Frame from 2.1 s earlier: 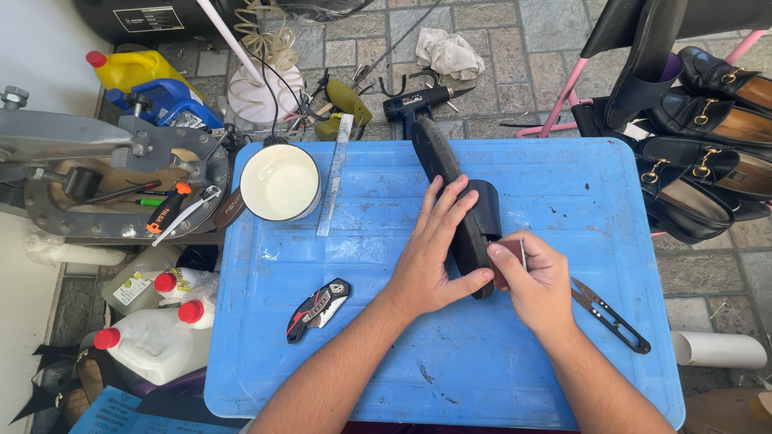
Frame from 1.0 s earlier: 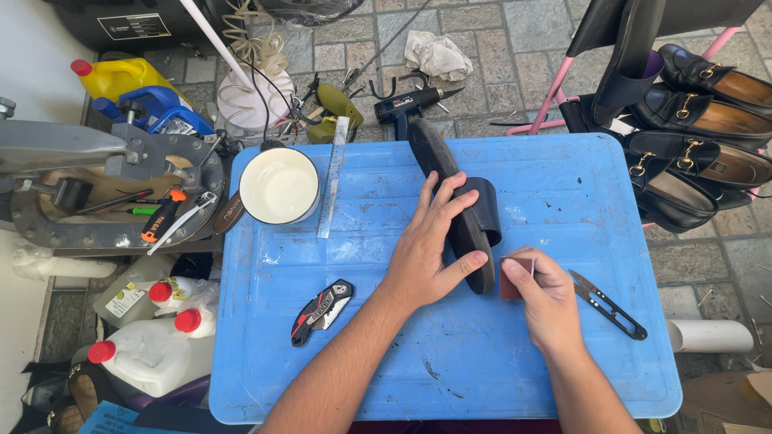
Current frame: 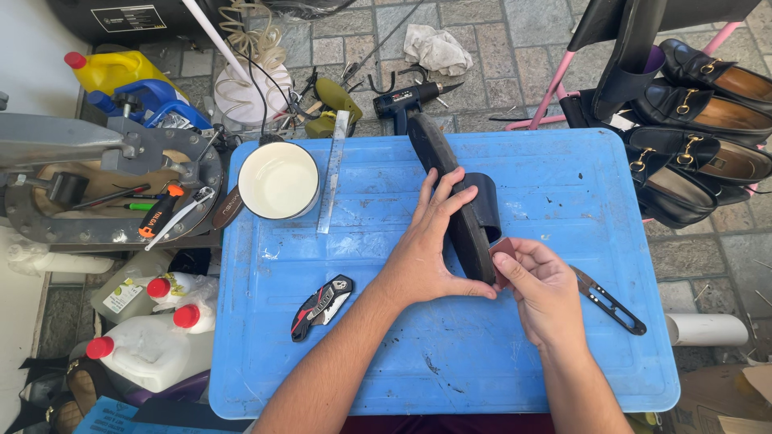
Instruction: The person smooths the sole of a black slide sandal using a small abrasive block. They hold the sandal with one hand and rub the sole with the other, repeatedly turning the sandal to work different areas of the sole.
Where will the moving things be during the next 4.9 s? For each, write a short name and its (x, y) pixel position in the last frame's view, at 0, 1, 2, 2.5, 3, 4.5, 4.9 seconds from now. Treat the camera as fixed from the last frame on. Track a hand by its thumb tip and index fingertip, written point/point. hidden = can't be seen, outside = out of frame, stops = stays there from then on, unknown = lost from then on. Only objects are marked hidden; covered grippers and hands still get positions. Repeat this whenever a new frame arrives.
small reddish-brown abrasive pad: (503, 258) (511, 247) (511, 244) (510, 247) (514, 267) (512, 284) (508, 259)
right hand: (504, 258)/(502, 245) (499, 236)/(495, 245) (496, 236)/(499, 248) (494, 237)/(496, 241) (501, 255)/(500, 258) (499, 272)/(499, 272) (495, 251)/(497, 254)

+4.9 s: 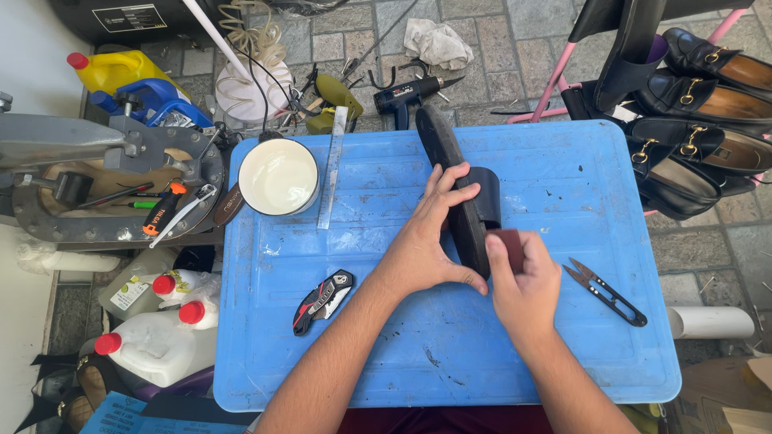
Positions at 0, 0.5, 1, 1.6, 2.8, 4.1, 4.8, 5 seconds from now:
black slide sandal: (460, 190) (461, 191) (462, 191) (461, 191) (463, 192) (463, 184) (466, 178) (468, 177)
small reddish-brown abrasive pad: (507, 248) (509, 264) (509, 271) (507, 249) (512, 265) (461, 270) (474, 242) (463, 241)
left hand: (485, 297)/(477, 189) (486, 294)/(477, 189) (486, 295)/(479, 190) (488, 295)/(479, 189) (489, 296)/(480, 189) (446, 199)/(456, 168) (452, 242)/(436, 189) (449, 245)/(438, 191)
right hand: (494, 240)/(496, 243) (496, 250)/(501, 254) (495, 257)/(501, 259) (496, 236)/(501, 239) (499, 253)/(504, 251) (458, 272)/(452, 265) (481, 250)/(472, 233) (465, 250)/(457, 229)

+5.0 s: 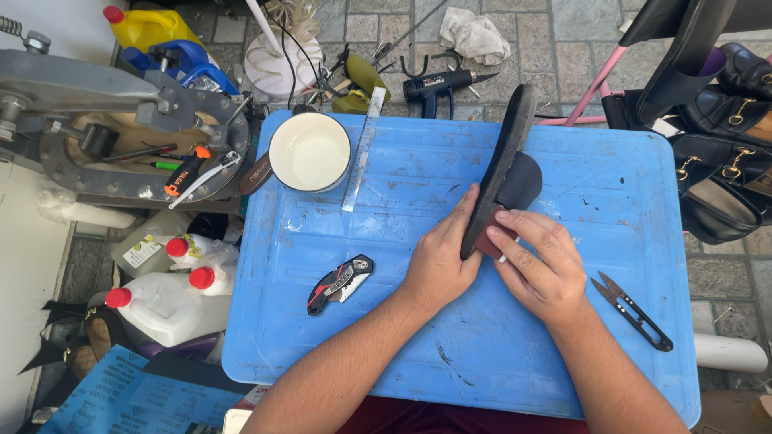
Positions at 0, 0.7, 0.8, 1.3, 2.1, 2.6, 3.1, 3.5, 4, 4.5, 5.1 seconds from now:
black slide sandal: (505, 174) (509, 171) (509, 172) (509, 174) (509, 174) (518, 177) (500, 178) (493, 181) (491, 163) (521, 161) (532, 158)
small reddish-brown abrasive pad: (495, 239) (496, 231) (497, 228) (487, 249) (523, 256) (537, 234) (551, 235) (547, 238) (534, 243) (540, 231) (544, 228)
left hand: (476, 242)/(471, 185) (476, 244)/(472, 182) (477, 245)/(471, 183) (478, 239)/(471, 183) (479, 236)/(472, 181) (502, 252)/(499, 187) (494, 244)/(464, 176) (463, 214)/(456, 179) (487, 251)/(441, 163) (481, 210)/(489, 171) (516, 180)/(502, 181)
right hand: (495, 248)/(491, 226) (495, 246)/(492, 223) (496, 241)/(494, 221) (482, 264)/(474, 246) (507, 259)/(510, 246) (543, 232)/(541, 223) (557, 228)/(550, 226) (551, 233)/(544, 233) (537, 233)/(530, 233) (543, 222)/(541, 222) (548, 219)/(542, 222)

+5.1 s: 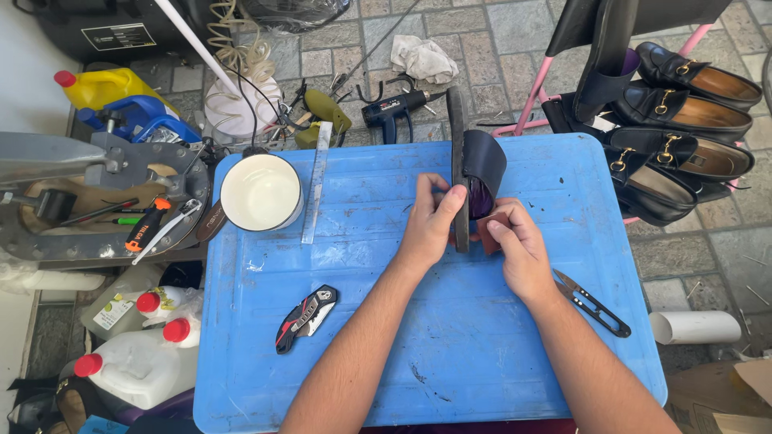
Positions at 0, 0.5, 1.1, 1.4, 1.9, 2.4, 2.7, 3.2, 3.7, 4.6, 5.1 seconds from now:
black slide sandal: (470, 169) (478, 164) (483, 156) (479, 157) stops
small reddish-brown abrasive pad: (492, 233) (504, 230) (503, 221) (499, 223) (495, 226) (494, 225) (491, 238) (491, 245) (492, 247) (498, 221) (502, 223)
left hand: (456, 191)/(448, 193) (490, 213)/(467, 149) (476, 224)/(493, 178) (476, 218)/(490, 175) (483, 220)/(486, 178) (481, 219)/(485, 178) (480, 222)/(482, 178) (479, 223)/(483, 180) (481, 226)/(485, 181) (485, 224)/(492, 171) (481, 222)/(493, 170)
right hand: (494, 224)/(489, 228) (505, 222)/(495, 221) (508, 215)/(498, 213) (495, 226)/(493, 216) (484, 225)/(488, 225) (481, 221)/(485, 219) (478, 231)/(483, 228) (480, 238)/(483, 238) (478, 246)/(481, 241) (485, 221)/(488, 215) (492, 218)/(491, 217)

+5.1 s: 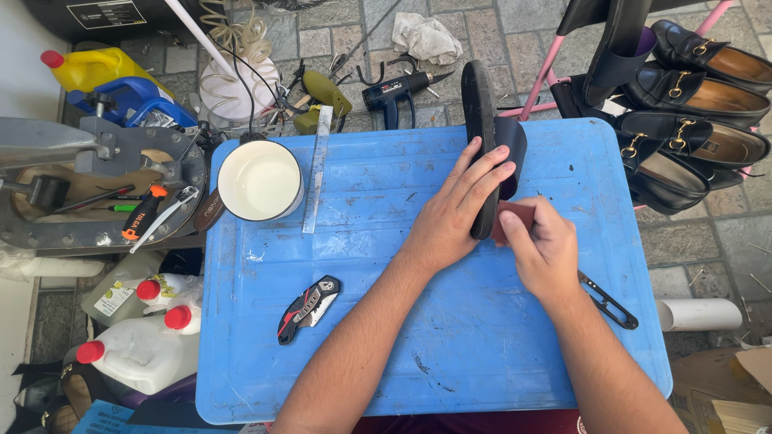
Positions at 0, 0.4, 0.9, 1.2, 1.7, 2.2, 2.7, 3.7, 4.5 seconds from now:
small reddish-brown abrasive pad: (515, 219) (510, 226) (509, 222) (508, 230) (504, 236) (503, 235) (498, 247) (510, 218) (505, 215)
right hand: (506, 214)/(504, 212) (499, 219)/(500, 216) (498, 213)/(498, 211) (496, 222)/(496, 220) (494, 228)/(494, 224) (491, 229)/(493, 226) (488, 244)/(489, 243) (503, 216)/(501, 212) (497, 211)/(495, 207)

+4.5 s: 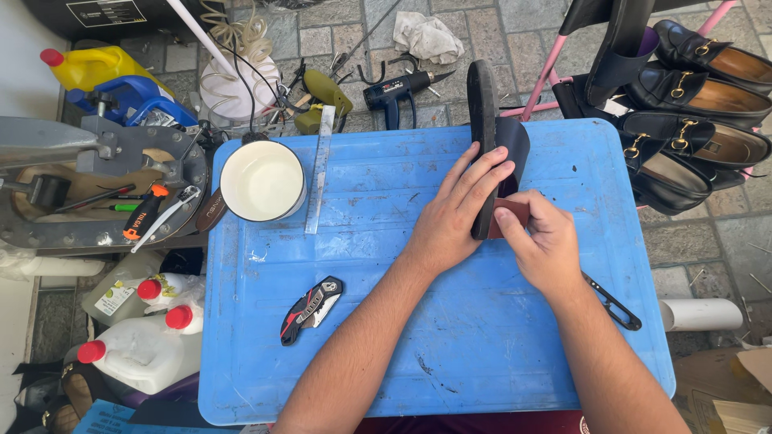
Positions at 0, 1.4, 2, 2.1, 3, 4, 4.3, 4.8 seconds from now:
small reddish-brown abrasive pad: (509, 216) (504, 245) (510, 228) (515, 208) (513, 214) (511, 235) (511, 225) (505, 237)
right hand: (501, 212)/(499, 208) (493, 240)/(494, 238) (499, 221)/(500, 220) (505, 206)/(504, 202) (500, 212)/(502, 208) (498, 229)/(500, 227) (500, 217)/(501, 215) (493, 231)/(495, 227)

